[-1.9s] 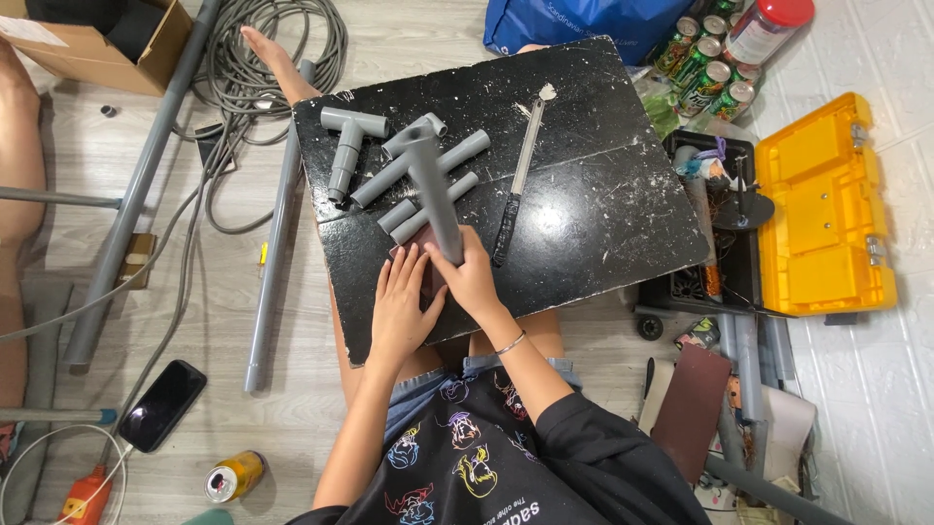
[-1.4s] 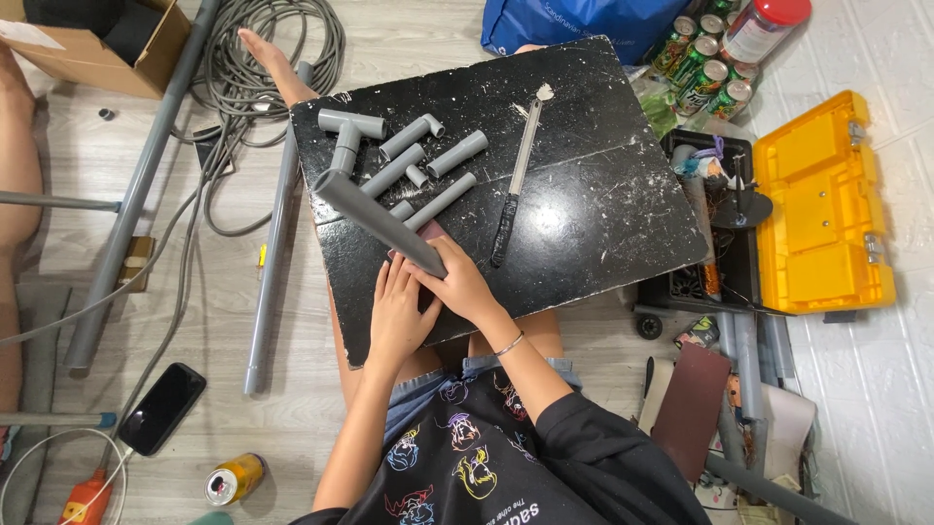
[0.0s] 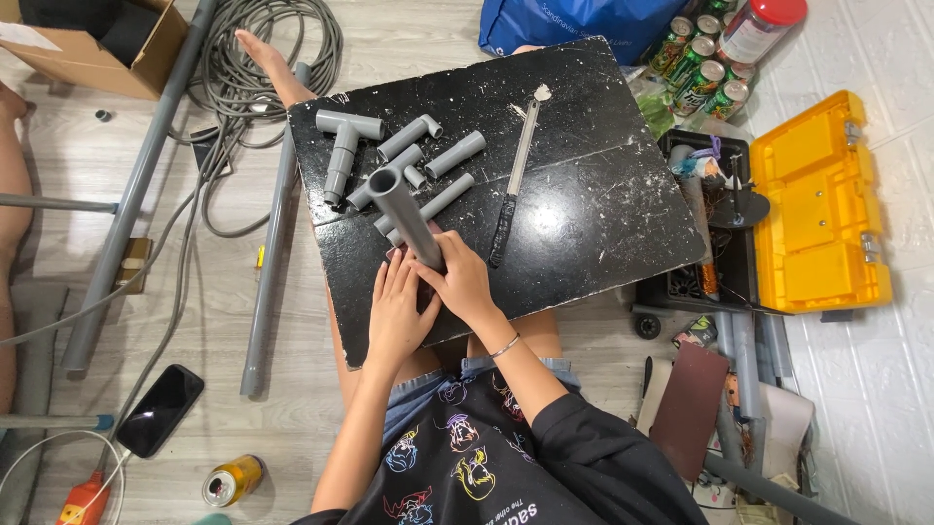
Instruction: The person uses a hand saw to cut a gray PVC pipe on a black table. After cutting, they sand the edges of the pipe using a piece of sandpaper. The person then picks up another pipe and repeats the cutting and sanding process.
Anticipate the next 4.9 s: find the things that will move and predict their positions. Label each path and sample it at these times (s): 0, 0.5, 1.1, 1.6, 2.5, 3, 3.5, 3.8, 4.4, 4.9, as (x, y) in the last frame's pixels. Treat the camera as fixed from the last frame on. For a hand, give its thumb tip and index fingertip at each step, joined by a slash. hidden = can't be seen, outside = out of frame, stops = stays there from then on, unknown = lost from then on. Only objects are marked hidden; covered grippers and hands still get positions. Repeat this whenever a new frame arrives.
long gray PVC pipe piece: (409, 223) (440, 216) (427, 235) (440, 193) (444, 188) (442, 190) (445, 189) (438, 191) (423, 197) (430, 197)
right hand: (409, 266)/(427, 249) (409, 261)/(429, 249) (413, 257)/(431, 244) (431, 249)/(441, 245) (433, 242)/(443, 240) (434, 241)/(443, 239) (438, 245)/(440, 242) (433, 248)/(438, 243) (428, 257)/(435, 241) (430, 257)/(435, 244)

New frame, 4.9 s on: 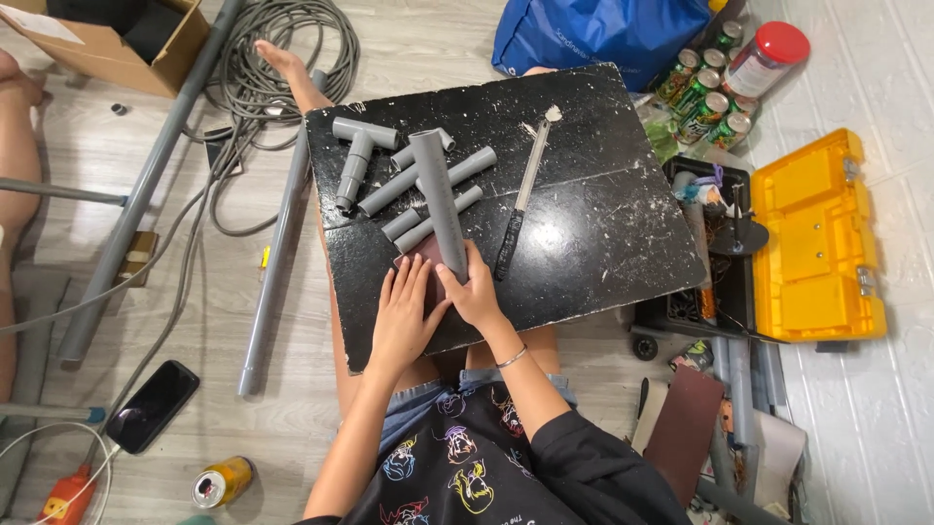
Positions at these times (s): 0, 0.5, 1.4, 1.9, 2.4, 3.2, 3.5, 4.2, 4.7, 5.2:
long gray PVC pipe piece: (441, 207) (491, 207) (461, 240) (437, 250) (458, 233) (466, 250) (437, 245) (467, 229) (457, 246) (437, 244)
right hand: (437, 266)/(442, 254) (463, 258)/(465, 246) (433, 259)/(449, 248) (411, 287)/(423, 264) (427, 278)/(439, 250) (436, 260)/(447, 240) (416, 274)/(429, 259) (427, 278)/(435, 265) (432, 261)/(442, 241) (408, 295)/(417, 275)

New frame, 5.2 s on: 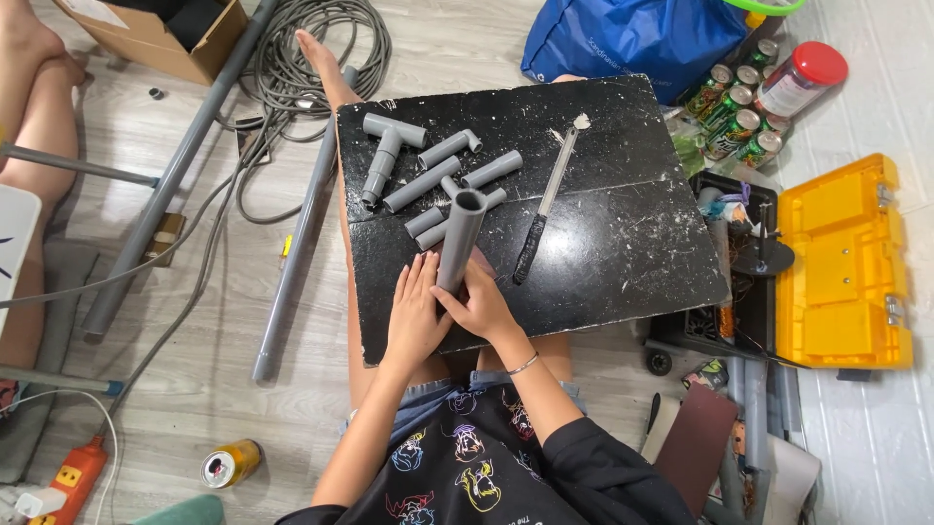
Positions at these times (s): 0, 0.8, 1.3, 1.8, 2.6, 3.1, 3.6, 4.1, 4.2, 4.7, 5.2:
long gray PVC pipe piece: (458, 244) (404, 252) (398, 273) (288, 266) (203, 269) (212, 261) (242, 268) (429, 268) (455, 251) (464, 255) (546, 252)
small white stick: hidden hidden hidden (595, 299) (538, 237) (672, 203) (720, 483) stops
left hand: (458, 311)/(433, 254) (433, 280)/(425, 249) (410, 279)/(414, 265) (300, 267)/(302, 250) (223, 271)/(227, 246) (233, 262)/(238, 241) (257, 270)/(264, 251) (449, 313)/(442, 273) (439, 315)/(434, 272) (456, 347)/(432, 311) (448, 343)/(436, 311)
right hand: (426, 292)/(436, 272) (434, 304)/(434, 284) (517, 245)/(495, 225) (416, 339)/(410, 337) (543, 249)/(549, 246) (672, 222)/(677, 223) (674, 201)/(678, 199) (427, 368)/(428, 329) (435, 335)/(448, 280) (449, 286)/(468, 276) (489, 286)/(489, 287)

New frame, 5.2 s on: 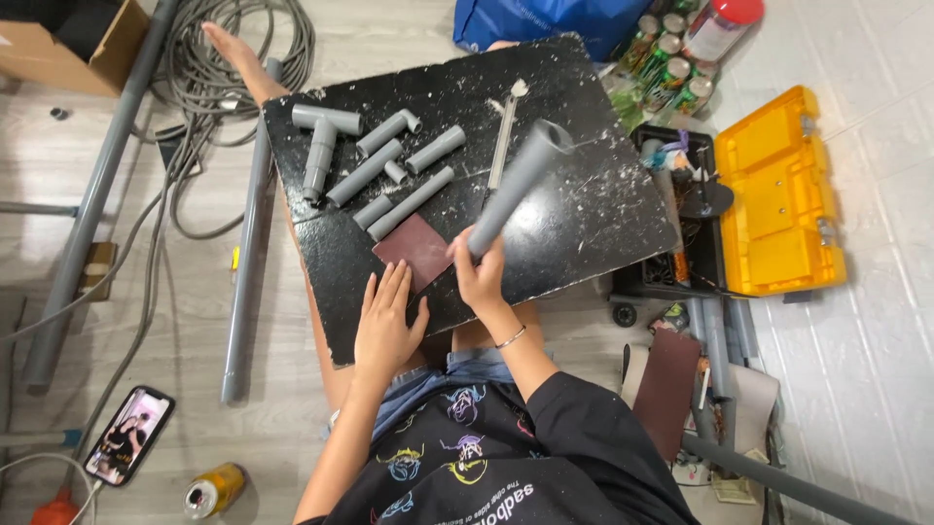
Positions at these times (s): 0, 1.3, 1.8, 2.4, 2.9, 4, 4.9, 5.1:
long gray PVC pipe piece: (512, 194) (400, 220) (437, 178) (368, 312) (480, 319) (378, 256) (353, 267) (353, 265)
thin hand saw with black handle: (498, 168) (498, 168) (498, 168) (498, 168) (498, 168) (497, 174) (536, 228) (506, 271)
left hand: (424, 299)/(409, 269) (402, 311)/(384, 282) (428, 288)/(415, 257) (412, 337)/(409, 299) (512, 349)/(503, 320) (415, 279)/(400, 245) (387, 291)/(375, 255) (387, 286)/(376, 254)
right hand: (459, 236)/(458, 237) (438, 305)/(424, 300) (407, 232)/(434, 209) (427, 381)/(406, 337) (369, 404)/(376, 398) (485, 222)/(505, 233) (566, 287)/(558, 281) (557, 318)/(555, 308)

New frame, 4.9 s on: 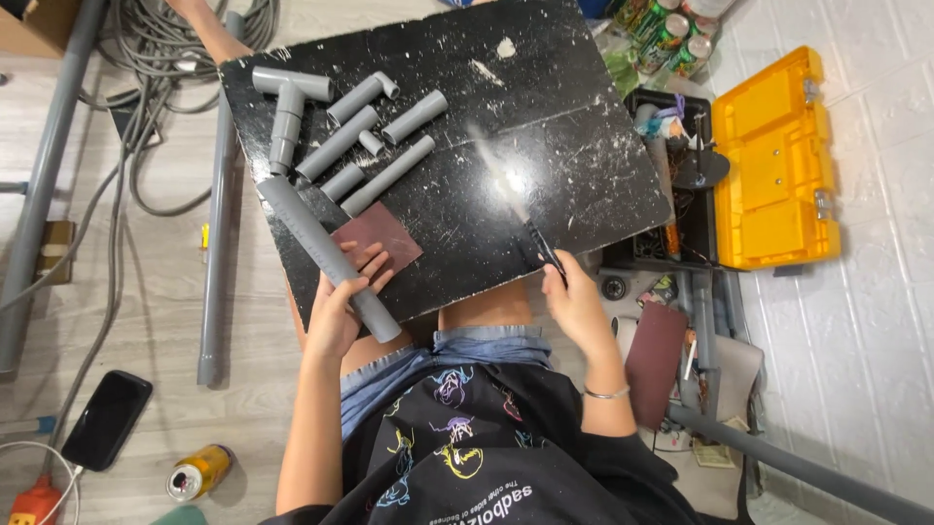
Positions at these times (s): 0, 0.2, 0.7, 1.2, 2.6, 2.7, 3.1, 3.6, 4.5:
thin hand saw with black handle: (522, 213) (493, 258) (619, 215) hidden (681, 210) (691, 203) (651, 182) (606, 164) (513, 168)
right hand: (552, 271)/(544, 265) (544, 304)/(541, 292) (630, 284)/(622, 283) (597, 271)/(594, 266) (679, 268)/(675, 270) (682, 269)/(671, 262) (646, 243)/(642, 247) (603, 216)/(607, 213) (563, 205)/(566, 201)

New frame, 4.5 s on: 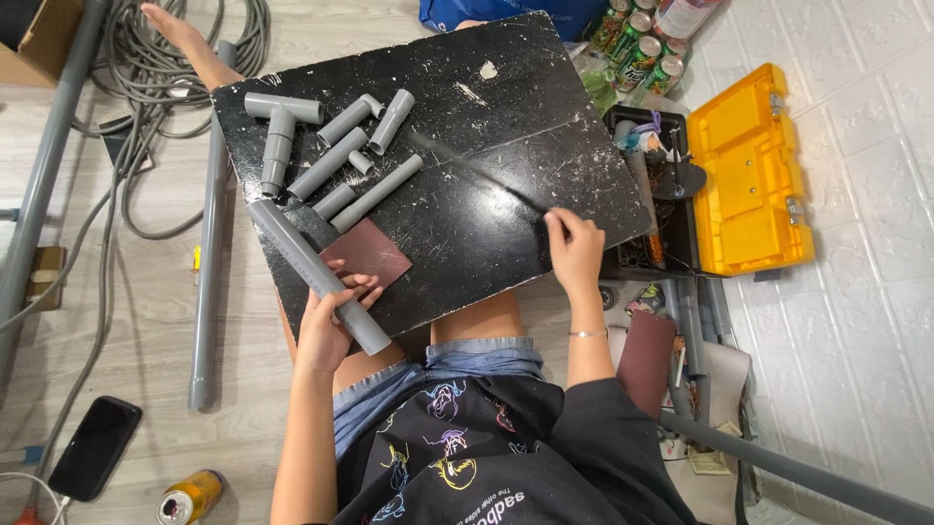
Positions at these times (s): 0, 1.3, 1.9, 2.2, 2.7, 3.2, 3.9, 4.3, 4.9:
long gray PVC pipe piece: (320, 277) (318, 276) (318, 277) (320, 277) (319, 278) (336, 292) (339, 282) stops
thin hand saw with black handle: (493, 182) (593, 139) (600, 139) (556, 129) (542, 132) (535, 142) (602, 134) (647, 166) (655, 172)
left hand: (350, 292)/(340, 261) (349, 293)/(338, 261) (348, 293)/(338, 261) (349, 292)/(339, 261) (348, 293)/(338, 261) (364, 312)/(374, 290) (362, 284)/(364, 293) stops
right hand: (546, 216)/(549, 212) (586, 186)/(599, 167) (599, 187)/(612, 167) (588, 185)/(589, 165) (556, 186)/(564, 177) (544, 187)/(548, 183) (575, 196)/(602, 183) (577, 193)/(569, 191) (577, 192)/(565, 187)

